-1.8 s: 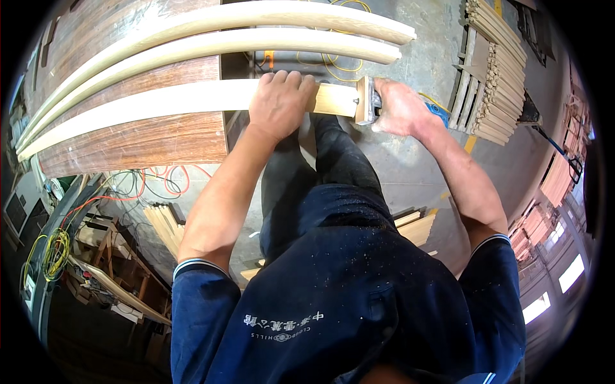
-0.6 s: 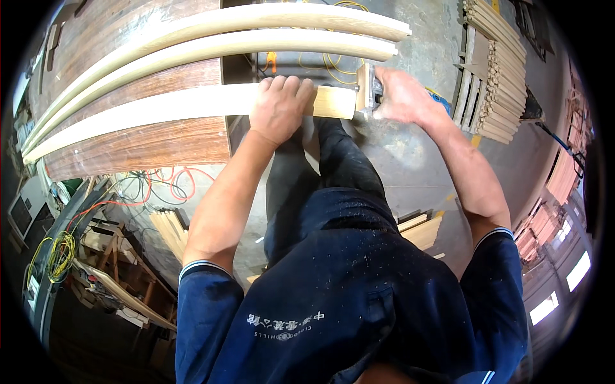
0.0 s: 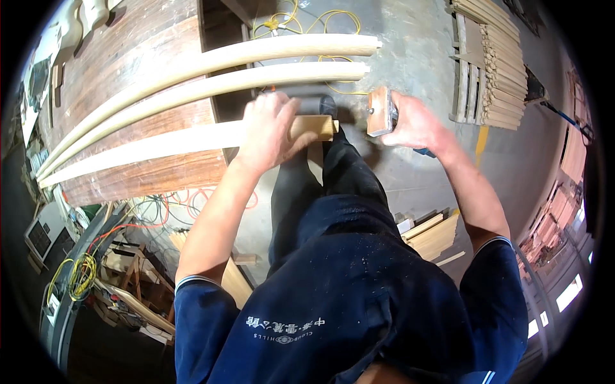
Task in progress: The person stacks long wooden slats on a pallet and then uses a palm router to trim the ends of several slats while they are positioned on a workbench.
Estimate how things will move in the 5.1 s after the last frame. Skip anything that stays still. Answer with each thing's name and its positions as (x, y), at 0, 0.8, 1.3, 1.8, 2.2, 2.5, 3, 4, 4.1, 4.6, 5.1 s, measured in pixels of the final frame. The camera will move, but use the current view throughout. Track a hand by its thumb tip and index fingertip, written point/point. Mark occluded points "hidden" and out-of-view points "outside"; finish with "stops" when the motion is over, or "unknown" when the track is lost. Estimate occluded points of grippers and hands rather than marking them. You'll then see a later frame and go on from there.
blue palm router: (399, 119) (397, 112) (396, 110) (397, 108) (397, 107) (397, 101) (396, 95) (410, 97) (410, 96) (405, 86) (407, 83)
long curved wooden slat: (185, 93) (189, 112) (190, 112) (192, 110) (194, 111) (194, 112) (194, 114) (189, 117) stops
long curved wooden slat: (185, 67) (185, 67) (185, 67) (185, 67) (185, 67) (185, 67) (185, 67) (201, 69) stops
left hand: (304, 132)/(297, 100) (297, 109)/(299, 86) (300, 107)/(301, 90) (301, 101)/(298, 98) (301, 98)/(299, 96) (309, 113)/(300, 100) (309, 114)/(306, 88) (311, 58)/(325, 36) (308, 59)/(321, 39) (311, 76)/(309, 59) (312, 74)/(311, 60)
right hand: (387, 135)/(382, 109) (383, 130)/(381, 106) (381, 125)/(379, 101) (382, 122)/(380, 99) (382, 122)/(382, 98) (381, 117)/(379, 93) (382, 108)/(381, 85) (398, 113)/(396, 87) (397, 110)/(396, 84) (394, 101)/(392, 75) (394, 97)/(392, 74)

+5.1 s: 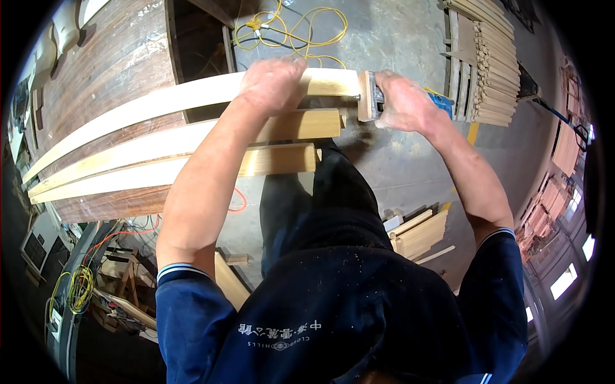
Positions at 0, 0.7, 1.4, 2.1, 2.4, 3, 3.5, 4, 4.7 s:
blue palm router: (397, 100) (398, 94) (397, 89) (396, 83) (400, 90) (398, 97) (395, 92) (397, 81) (409, 143)
long curved wooden slat: (175, 98) (175, 101) (174, 104) (173, 104) (173, 103) (174, 101) (174, 102) (170, 101) (134, 98)
left hand: (294, 89)/(293, 75) (298, 84)/(294, 78) (296, 92)/(298, 73) (295, 92)/(301, 74) (295, 89)/(296, 73) (293, 95)/(291, 75) (292, 90)/(293, 79) (294, 87)/(292, 79) (288, 173)/(282, 163)
right hand: (382, 115)/(381, 89) (380, 107)/(380, 81) (384, 106)/(378, 75) (384, 99)/(381, 70) (386, 107)/(385, 78) (379, 110)/(374, 83) (379, 105)/(380, 78) (383, 95)/(381, 63) (397, 151)/(397, 124)

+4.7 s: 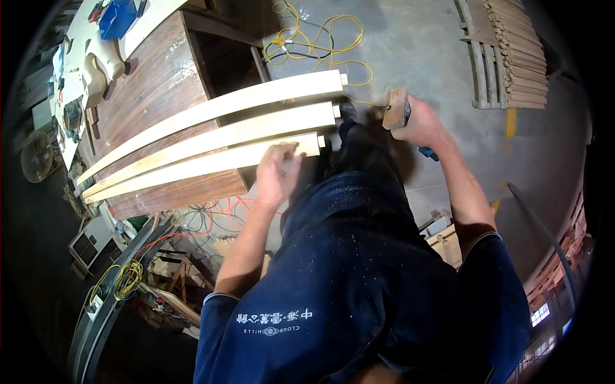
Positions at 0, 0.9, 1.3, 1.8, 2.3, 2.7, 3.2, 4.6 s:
blue palm router: (408, 122) (412, 122) (412, 72) outside (171, 18) (169, 37) (156, 57) (146, 58)
long curved wooden slat: (192, 167) (192, 167) (192, 167) (192, 167) (192, 167) (192, 167) (152, 183) (162, 199)
long curved wooden slat: (197, 145) (197, 145) (197, 145) (197, 145) (197, 145) (197, 145) (197, 145) (156, 193)
long curved wooden slat: (197, 114) (197, 114) (197, 114) (197, 114) (197, 114) (197, 114) (197, 114) (167, 126)
left hand: (299, 158)/(292, 150) (315, 191)/(308, 174) (292, 188)/(285, 170) (275, 101)/(237, 74) (224, 55)/(173, 61) (223, 82)/(190, 86) (241, 139)/(217, 167) (276, 167)/(286, 166)
right hand: (397, 131)/(394, 106) (398, 132)/(392, 103) (382, 84)/(376, 41) outside (122, 17)/(129, 12) (141, 54)/(144, 44) (150, 76)/(144, 67) (261, 171)/(242, 149)

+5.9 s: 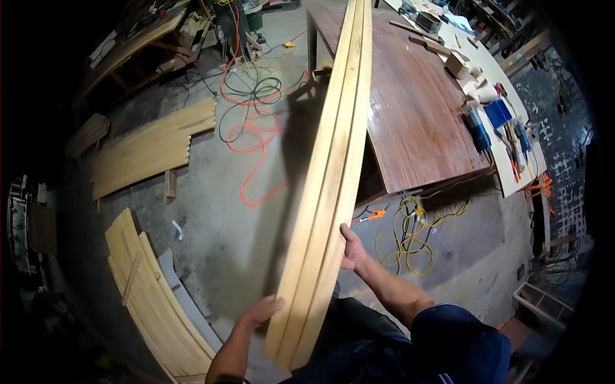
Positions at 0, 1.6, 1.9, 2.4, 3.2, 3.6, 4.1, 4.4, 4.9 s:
long curved wooden slat: (319, 163) (313, 114) (269, 118) (238, 87) (141, 152) (154, 131) (239, 84) (276, 68) (351, 85)
long curved wooden slat: (336, 165) (333, 120) (292, 124) (262, 109) (141, 161) (150, 142) (235, 123) (264, 104) (331, 104)
long curved wooden slat: (354, 168) (352, 125) (312, 129) (277, 117) (152, 180) (157, 164) (222, 135) (249, 113) (319, 107)
left hand: (286, 301)/(288, 302) (271, 217)/(295, 224) (218, 245)/(238, 254) (166, 227)/(181, 241) (135, 156)/(144, 169) (159, 126)/(167, 143) (221, 91)/(211, 98) (265, 66)/(253, 73) (325, 39)/(317, 46)
right hand: (342, 224)/(318, 232) (366, 123)/(333, 127) (325, 124)/(306, 119) (287, 101)/(264, 98) (290, 101)/(274, 87) (307, 158)/(314, 133) (322, 204)/(340, 190) (331, 203)/(345, 195) (354, 153)/(363, 151)

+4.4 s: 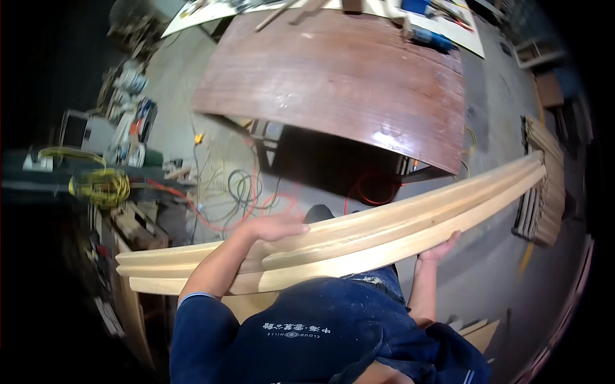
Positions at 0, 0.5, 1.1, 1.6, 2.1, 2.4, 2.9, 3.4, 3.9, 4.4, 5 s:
long curved wooden slat: (341, 228) (357, 136) (367, 109) (374, 106) (360, 105) (362, 112) (398, 102) (413, 108) (413, 116) (421, 105) (451, 130)
long curved wooden slat: (346, 243) (360, 149) (366, 120) (372, 117) (357, 115) (361, 113) (398, 115) (415, 121) (415, 129) (425, 117) (455, 142)
long curved wooden slat: (351, 261) (357, 174) (363, 135) (370, 133) (355, 133) (358, 133) (394, 143) (413, 136) (410, 145) (414, 136) (447, 158)
left hand: (307, 227)/(294, 235) (271, 126)/(270, 137) (273, 84)/(265, 93) (267, 86)/(258, 91) (256, 84)/(248, 92) (253, 78)/(246, 78) (324, 140)/(344, 97) (337, 128)/(364, 91) (337, 132)/(351, 91) (362, 132)/(332, 126) (378, 108)/(376, 119)
right hand: (461, 231)/(448, 209) (425, 181)/(415, 165) (371, 127)/(364, 118) (357, 121)/(350, 121) (336, 117)/(312, 132) (335, 117)/(312, 134) (347, 130)/(334, 143) (437, 236)/(430, 237) (515, 207)/(508, 213) (534, 172)/(531, 178) (520, 163)/(517, 167)

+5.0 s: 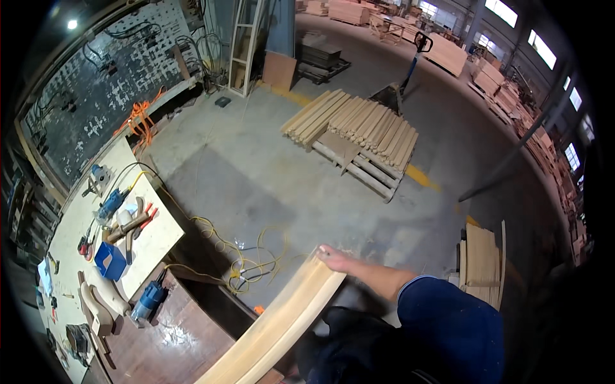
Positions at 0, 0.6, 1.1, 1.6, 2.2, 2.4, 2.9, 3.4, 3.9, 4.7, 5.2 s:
blue palm router: (148, 300) (148, 300) (151, 300) (165, 299) (245, 249) (282, 207) (345, 189) (357, 226) (343, 263) (304, 256) (298, 254)
long curved wooden slat: (245, 344) (207, 379) (212, 370) (212, 370) (212, 370) (212, 370) (212, 370) (212, 370) (212, 370) (212, 347) (216, 344)
long curved wooden slat: (257, 352) outside (222, 378) stops
long curved wooden slat: (269, 361) outside (237, 382) stops
left hand: (204, 376)/(214, 370) outside (162, 316)/(144, 300) (171, 308)/(162, 294) (254, 254)/(254, 243) (306, 235)/(267, 225) (372, 229)/(340, 220) (381, 262)/(357, 256) (294, 300)/(270, 297) (261, 304)/(252, 294) (261, 303)/(254, 293)
right hand: (318, 252)/(322, 245) (303, 286)/(305, 275) outside (204, 373)/(185, 360) (268, 264)/(254, 248) (300, 221)/(278, 216) (349, 159)/(318, 165) (359, 202)/(319, 199) (335, 275)/(320, 256) (305, 267)/(292, 257) (300, 267)/(286, 260)

